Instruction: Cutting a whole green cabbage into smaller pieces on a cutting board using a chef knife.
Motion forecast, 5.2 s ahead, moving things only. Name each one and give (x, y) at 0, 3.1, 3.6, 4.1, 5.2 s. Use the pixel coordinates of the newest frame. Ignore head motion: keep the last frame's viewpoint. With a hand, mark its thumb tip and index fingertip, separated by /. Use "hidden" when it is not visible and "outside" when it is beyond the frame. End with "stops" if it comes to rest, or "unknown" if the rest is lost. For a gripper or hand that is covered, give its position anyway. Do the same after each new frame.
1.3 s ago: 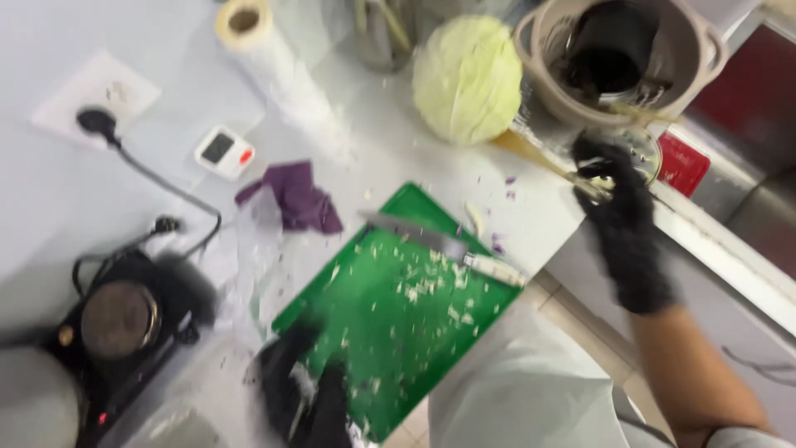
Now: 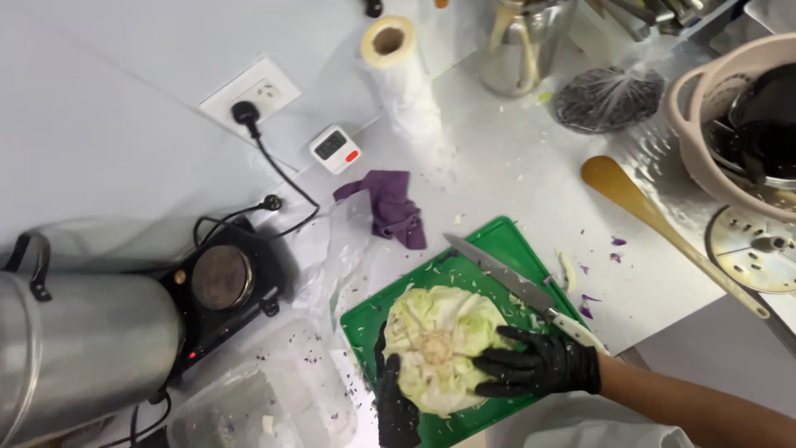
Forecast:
green cabbage: (442, 348) (386, 384) (388, 360) (393, 375) (395, 377)
chef knife: (529, 294) hidden hidden hidden outside
left hand: (400, 398)/(393, 373) (424, 424)/(397, 336) (424, 408)/(401, 321) (421, 407)/(395, 324) (435, 409)/(394, 331)

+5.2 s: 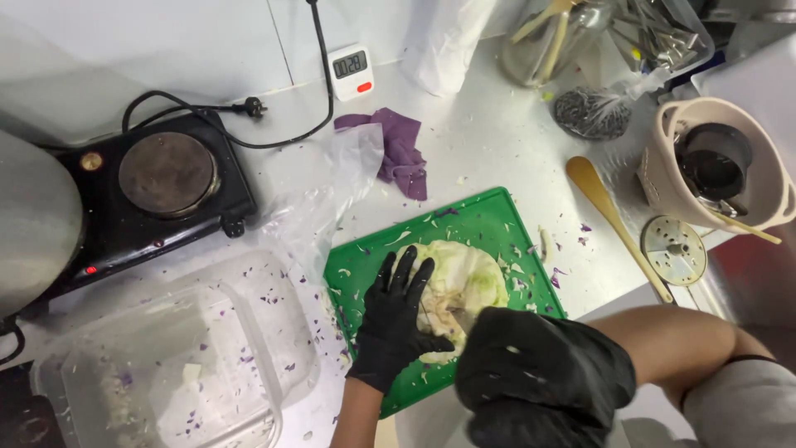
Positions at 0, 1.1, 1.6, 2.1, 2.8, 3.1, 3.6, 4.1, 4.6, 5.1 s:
green cabbage: (455, 296) (463, 297) (464, 295) (457, 290) (475, 281) (476, 284) (459, 302) (468, 294) (435, 295) (460, 301)
chef knife: (463, 319) (544, 319) (531, 316) (546, 305) (529, 300) (524, 301) (521, 300) (650, 268) (479, 242) (559, 308)
left hand: (455, 348)/(432, 260) (462, 354)/(446, 270) (497, 346)/(457, 264) (492, 340)/(445, 265) (493, 334)/(452, 261) (495, 334)/(455, 259) (452, 329)/(416, 261) (467, 328)/(428, 265) (401, 311)/(382, 294) (459, 341)/(389, 318)
right hand: (543, 440)/(499, 418) (585, 393)/(571, 384) (564, 336)/(575, 346) (611, 307)/(580, 291) (559, 300)/(553, 299) (551, 301)/(549, 302) (546, 291)/(550, 302) (718, 274)/(695, 260) (508, 314)/(498, 289) (642, 349)/(611, 312)

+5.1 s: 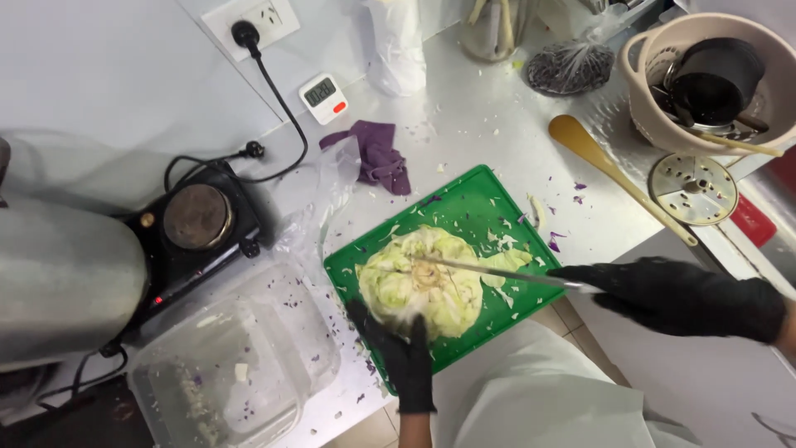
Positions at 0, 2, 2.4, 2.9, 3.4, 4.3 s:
green cabbage: (420, 284) (399, 284) (383, 284) (386, 280) (403, 280) (422, 279)
chef knife: (516, 275) hidden (498, 284) (444, 286) (481, 304) (500, 316)
left hand: (425, 319)/(356, 308) (403, 291)/(369, 280) (396, 294)/(366, 284) (404, 290)/(370, 280) (401, 281)/(380, 263) (394, 285)/(379, 271)

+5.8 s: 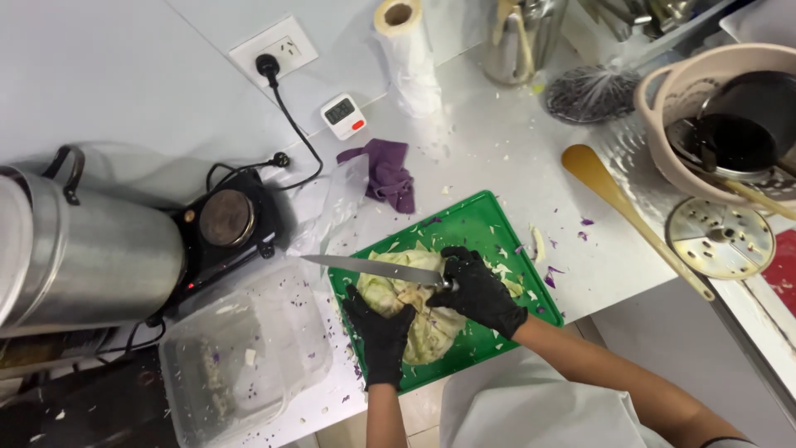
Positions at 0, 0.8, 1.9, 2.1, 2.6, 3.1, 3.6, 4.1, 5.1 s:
green cabbage: (413, 304) (407, 305) (476, 256) (488, 252) (483, 257) (472, 252) (474, 253) (474, 250) (479, 248)
chef knife: (386, 269) (385, 252) (503, 204) (523, 213) (540, 203) (509, 210) (570, 301) (554, 292) (541, 281)
left hand: (415, 312)/(350, 289) (410, 308)/(352, 289) (367, 334)/(334, 309) (374, 320)/(338, 303) (457, 285)/(410, 244) (480, 265)/(435, 220) (479, 246)/(459, 213) stops
right hand: (431, 307)/(451, 283) (420, 319)/(439, 263) (501, 261)/(512, 257) (512, 277)/(514, 270) (536, 271)/(534, 246) (531, 278)/(525, 258) (659, 354)/(640, 327) (659, 326)/(625, 305) (646, 334)/(566, 286)

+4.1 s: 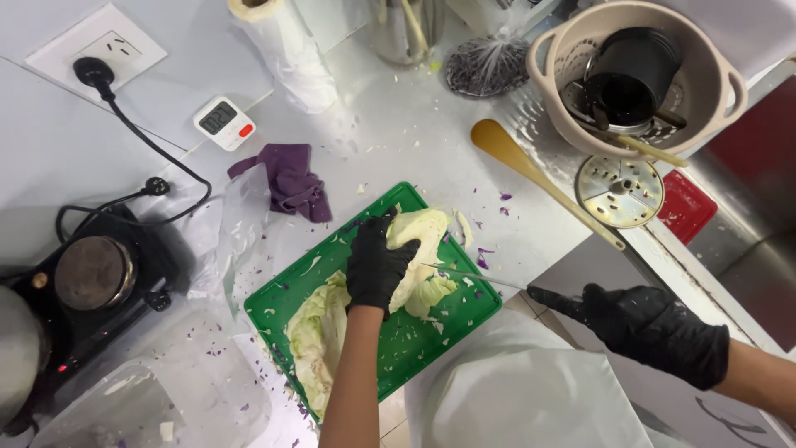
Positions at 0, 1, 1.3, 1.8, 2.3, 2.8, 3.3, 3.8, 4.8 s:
green cabbage: (410, 251) (414, 248) (410, 242) (409, 236) (407, 247) (398, 247) stops
chef knife: (498, 281) (484, 275) (447, 263) (441, 253) (468, 258) (485, 278) (479, 281) (450, 295) (439, 270)
left hand: (416, 246)/(392, 208) (416, 246)/(390, 212) (416, 242)/(388, 210) (414, 235)/(386, 206) (403, 245)/(379, 214) (389, 239)/(355, 222) (387, 239)/(352, 224) (396, 240)/(361, 222) (394, 240)/(360, 220)
right hand: (598, 295)/(565, 282) (591, 311)/(509, 277) (515, 291)/(466, 265) (458, 263)/(511, 293) (531, 249)/(495, 257) (588, 339)/(567, 322) (555, 324)/(528, 304) (507, 311)/(489, 313) (515, 317)/(468, 281)

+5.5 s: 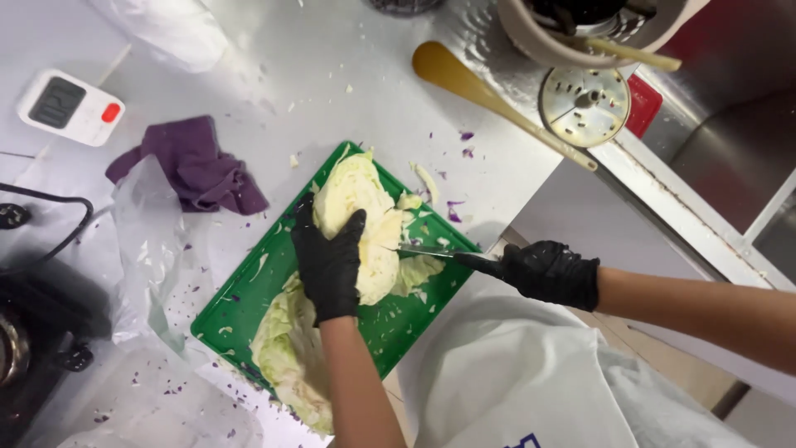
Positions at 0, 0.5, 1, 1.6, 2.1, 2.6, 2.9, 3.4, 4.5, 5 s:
green cabbage: (359, 228) (363, 229) (374, 221) (364, 223) (295, 220) (319, 250) (337, 261) (354, 264) (354, 260) (366, 255)
chef knife: (448, 255) (529, 243) (488, 241) (442, 213) (480, 226) outside outside outside outside (529, 256)
cabbage core wedge: hidden hidden hidden (386, 237) (330, 213) (359, 230) (400, 225) (422, 104) (425, 88) (425, 88)
left hand: (361, 214)/(306, 194) (364, 212)/(319, 178) (375, 216)/(339, 176) (359, 210)/(319, 176) (261, 213)/(237, 180) (304, 263)/(267, 255) (317, 280)/(283, 267) (333, 263)/(280, 243) (334, 263)/(286, 240) (345, 248)/(297, 236)
right hand: (512, 265)/(484, 253) (583, 236)/(537, 246) (572, 180)/(531, 194) (509, 196)/(494, 198) (491, 221)/(455, 217) (358, 274)/(348, 201) (396, 246)/(391, 205) (436, 134)/(436, 86) (399, 160)/(388, 148) (456, 237)/(435, 212)

